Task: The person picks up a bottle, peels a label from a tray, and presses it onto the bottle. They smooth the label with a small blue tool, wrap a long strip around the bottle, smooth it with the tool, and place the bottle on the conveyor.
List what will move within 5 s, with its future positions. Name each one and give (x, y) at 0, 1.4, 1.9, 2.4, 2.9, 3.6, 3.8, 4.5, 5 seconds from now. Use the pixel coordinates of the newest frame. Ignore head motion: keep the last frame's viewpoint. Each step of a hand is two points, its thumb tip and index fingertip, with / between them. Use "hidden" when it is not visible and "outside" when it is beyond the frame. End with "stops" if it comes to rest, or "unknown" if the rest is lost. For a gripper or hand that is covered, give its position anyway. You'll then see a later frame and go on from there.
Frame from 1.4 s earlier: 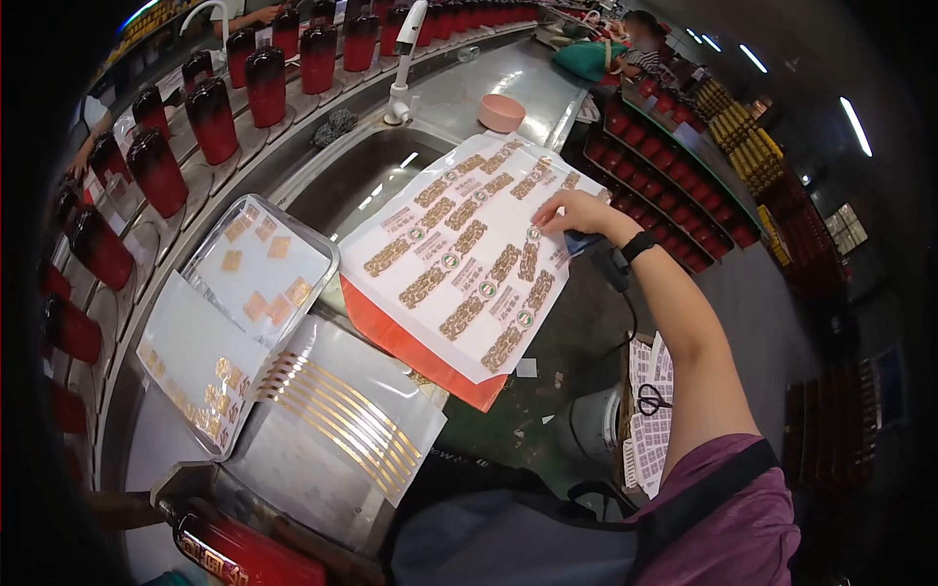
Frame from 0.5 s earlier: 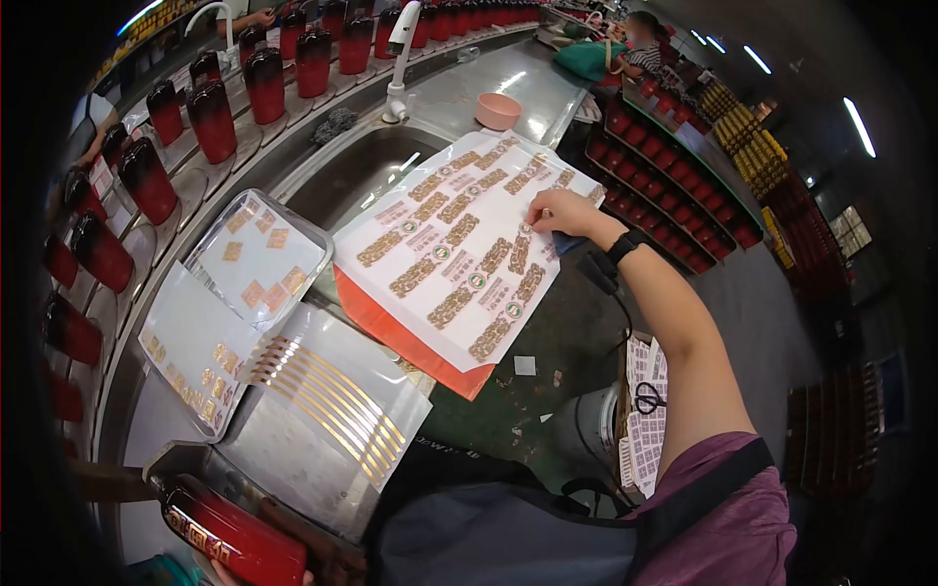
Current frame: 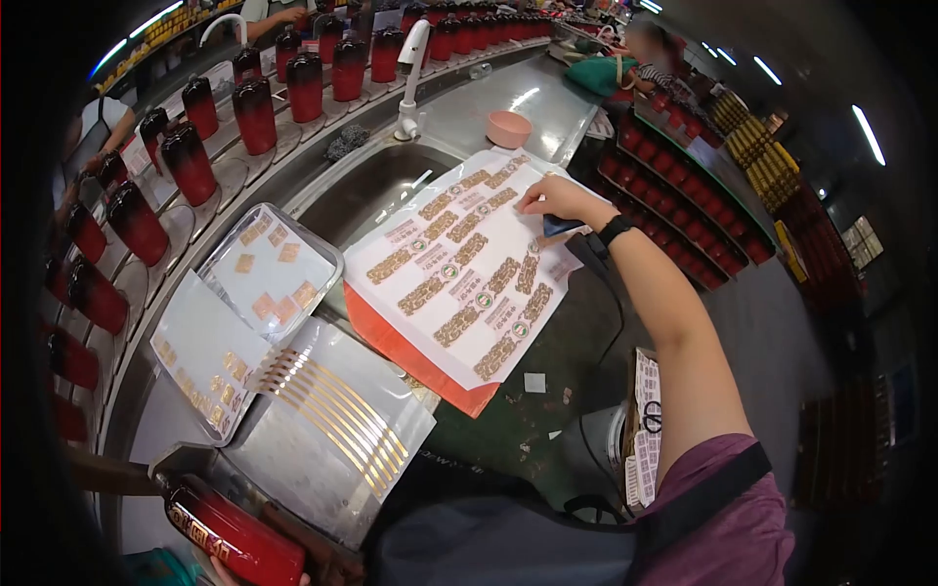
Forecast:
red and black bottle with gold characters: (232, 533) (234, 533) (238, 537) (254, 496) (254, 496) (254, 496) (254, 496) (262, 497) (236, 526)
gold label strip with green round emblem: (482, 209) (484, 217) (481, 219) (348, 541) outside (272, 537) (274, 532) (373, 194) (276, 339)
small blue squeegee: (560, 226) (528, 224) (533, 224) (479, 352) (380, 577) (321, 519) (326, 514) (331, 404) (348, 300)
left hand: (310, 576)/(208, 555) (312, 577)/(214, 557) (311, 583)/(205, 552) (395, 575)/(318, 529) outside/(324, 577) (290, 566)/(235, 547) (275, 563)/(242, 548) (318, 534)/(240, 524) (290, 567)/(232, 551)
right hand: (527, 215)/(525, 210) (496, 211)/(485, 202) (498, 212)/(497, 205) (395, 527)/(376, 525) (346, 580)/(328, 568) (271, 521)/(287, 511) (277, 515)/(288, 505) (400, 198)/(409, 185) (284, 308)/(285, 292)

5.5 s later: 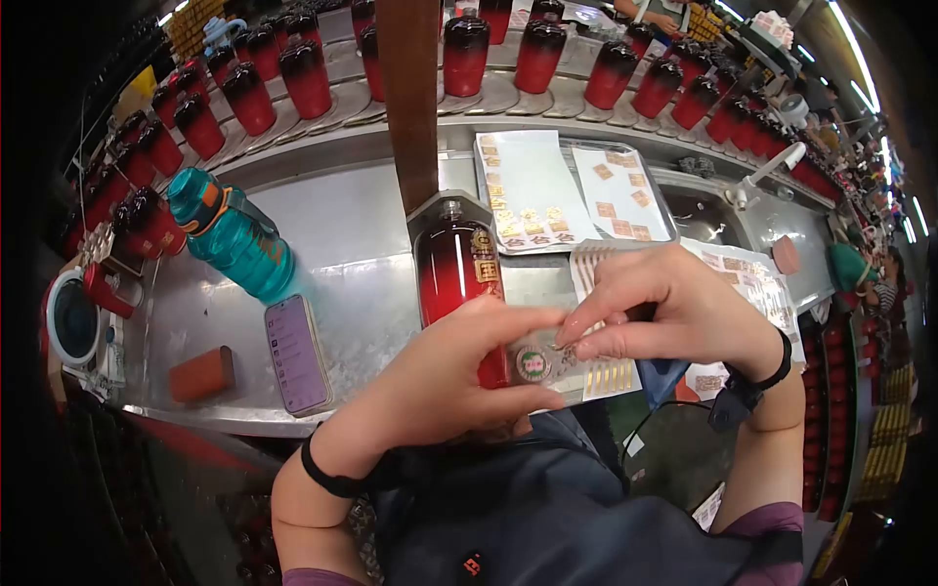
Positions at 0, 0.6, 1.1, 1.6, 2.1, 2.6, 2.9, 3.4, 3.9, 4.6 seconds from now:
gold label strip with green round emblem: (533, 363) (466, 344) (481, 335) stops
small blue squeegee: (661, 378) (579, 364) (572, 359) stops
left hand: (546, 410)/(558, 313) (446, 353)/(437, 347) (415, 334)/(406, 339) (460, 328)/(425, 279) (474, 327)/(446, 287) (463, 324)/(445, 290) (463, 324)/(445, 291) (463, 323)/(443, 289) (462, 322)/(444, 289) (489, 346)/(406, 266)
right hand: (588, 356)/(574, 338) (524, 330)/(535, 334) (528, 313)/(534, 322) (534, 313)/(544, 320) (539, 314)/(552, 319) (533, 314)/(551, 322) stops

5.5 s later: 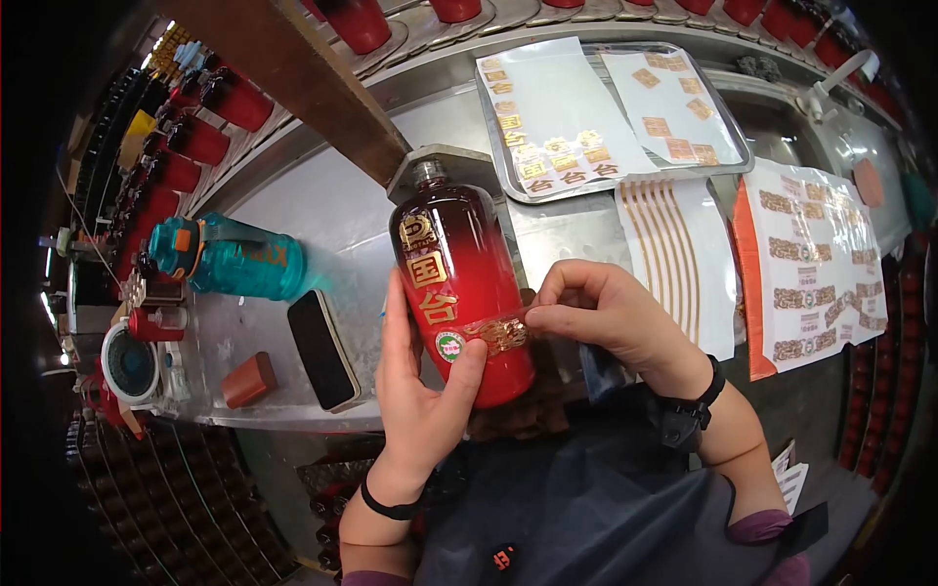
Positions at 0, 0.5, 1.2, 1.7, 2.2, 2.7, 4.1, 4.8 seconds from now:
gold label strip with green round emblem: (454, 344) (448, 345) (474, 338) (476, 335) (473, 332) (464, 334) (481, 332) (470, 341)
small blue squeegee: (601, 371) (591, 376) (597, 372) (596, 326) (585, 284) (559, 312) (528, 334) (583, 319)
left hand: (476, 344)/(399, 270) (474, 341)/(409, 270) (470, 338)/(414, 273) (444, 333)/(429, 283) (443, 336)/(424, 278) (435, 333)/(425, 282) (495, 383)/(396, 286) (457, 343)/(407, 273)
right hand: (531, 317)/(544, 317) (525, 323)/(529, 316) (533, 313)/(533, 314) (591, 251)/(568, 280) (573, 296)/(555, 271) (563, 310)/(548, 277) (538, 310)/(525, 282) (579, 320)/(574, 290)

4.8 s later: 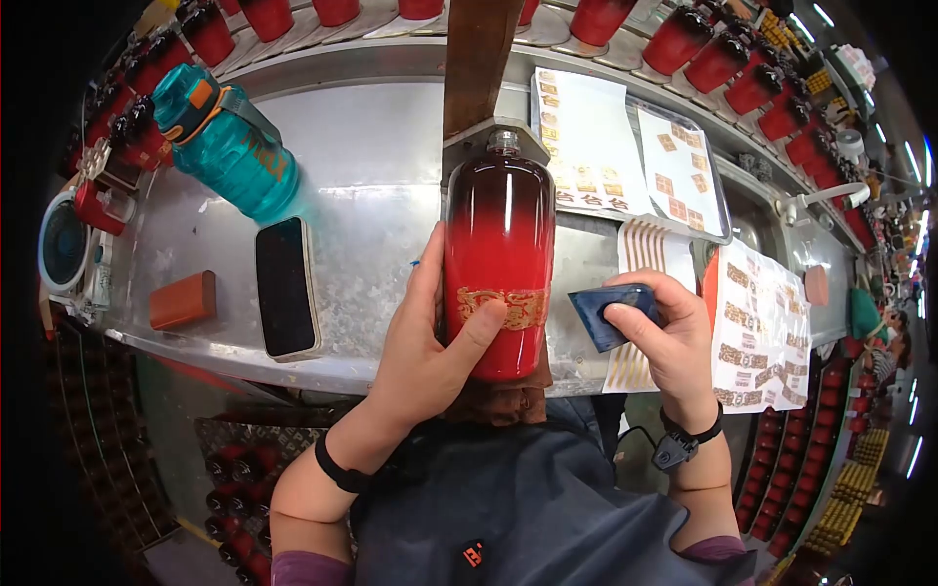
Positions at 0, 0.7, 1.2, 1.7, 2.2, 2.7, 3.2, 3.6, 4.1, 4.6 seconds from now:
red and black bottle with gold characters: (498, 261) (499, 263) (503, 266) (497, 267) (467, 278) (458, 278) (460, 279) (460, 279) (463, 284) (469, 293)
small blue squeegee: (611, 314) (603, 317) (606, 321) (612, 274) (496, 230) (484, 232) (477, 232) (475, 254) (434, 235) (420, 268)
left hand: (500, 306)/(447, 227) (477, 287)/(451, 226) (484, 298)/(454, 233) (483, 347)/(434, 254) (470, 349)/(443, 300) (463, 338)/(439, 297) (465, 340)/(444, 303) (454, 344)/(442, 307) (448, 342)/(445, 316) (456, 340)/(439, 318)
right hand: (610, 313)/(608, 288) (600, 314)/(598, 289) (602, 320)/(600, 293) (611, 265)/(612, 214) (479, 226)/(463, 191) (465, 233)/(446, 199) (460, 236)/(442, 203) (453, 255)/(432, 221) (408, 237)/(401, 202) (399, 268)/(388, 246)

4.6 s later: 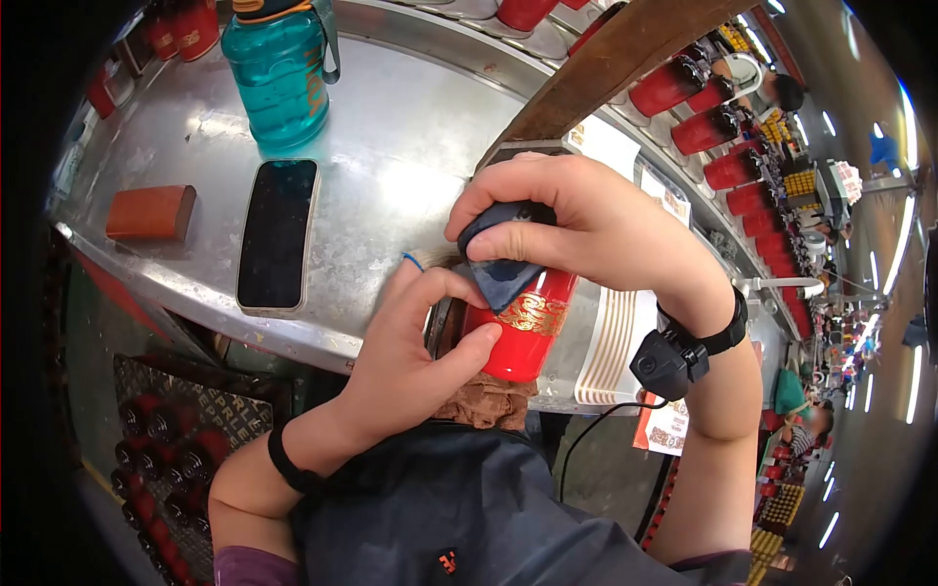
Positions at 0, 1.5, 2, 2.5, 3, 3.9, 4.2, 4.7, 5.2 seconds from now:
red and black bottle with gold characters: (531, 293) (531, 272) stops
small blue squeegee: (504, 256) (596, 348) (632, 352) (579, 376) (577, 377) (571, 380) (579, 377) (576, 381) (614, 316)
left hand: (488, 335)/(477, 310) (496, 329)/(481, 320) (517, 304)/(487, 229) (491, 284)/(481, 237) (489, 294)/(477, 268) (492, 298)/(474, 251) (502, 304)/(479, 240) (512, 298)/(491, 235) (524, 358)/(481, 217)
right hand: (486, 250)/(470, 224) (542, 299)/(542, 278) (634, 284)/(597, 289) (555, 317)/(587, 247) (555, 316)/(583, 250) (552, 319)/(581, 251) (558, 313)/(579, 253) (556, 312)/(576, 252) (627, 299)/(617, 263)

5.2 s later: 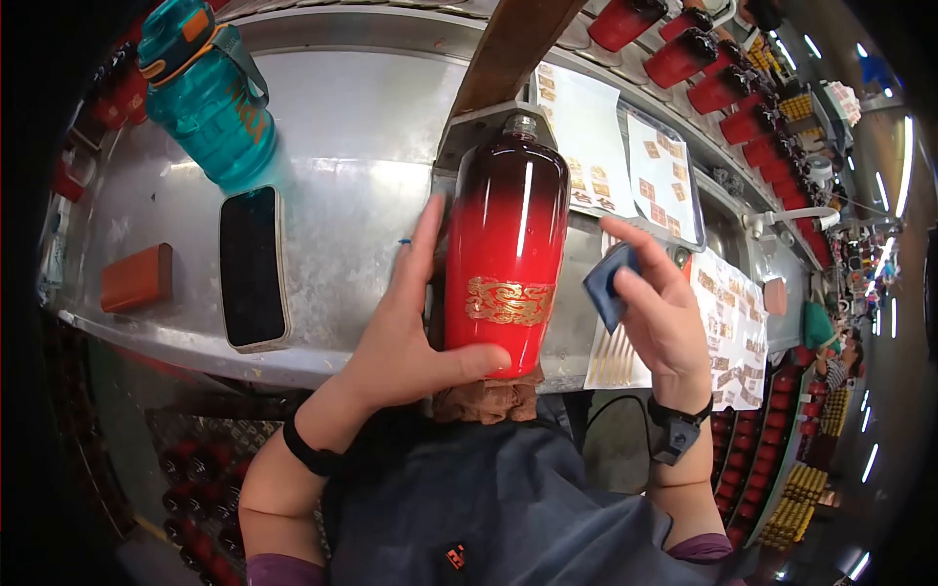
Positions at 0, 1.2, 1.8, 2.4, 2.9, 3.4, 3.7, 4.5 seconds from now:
gold label strip with green round emblem: (509, 300) (508, 301) (514, 304) (513, 304) (513, 304) (508, 304) (489, 303) (498, 292)
small blue squeegee: (610, 287) (537, 326) (562, 320) (539, 366) (633, 241) (641, 238) (556, 315) (522, 328)
left hand: (507, 356)/(439, 206) (508, 367)/(462, 211) (505, 365)/(462, 211) (494, 357)/(455, 207) (495, 365)/(452, 206) (496, 370)/(468, 208) (501, 369)/(456, 204) (494, 345)/(464, 218)
right hand: (621, 266)/(605, 226) (572, 376)/(528, 329) (584, 369)/(547, 323) (564, 399)/(536, 367) (601, 260)/(613, 225) (618, 268)/(622, 234) (580, 368)/(556, 327) (531, 384)/(504, 353)

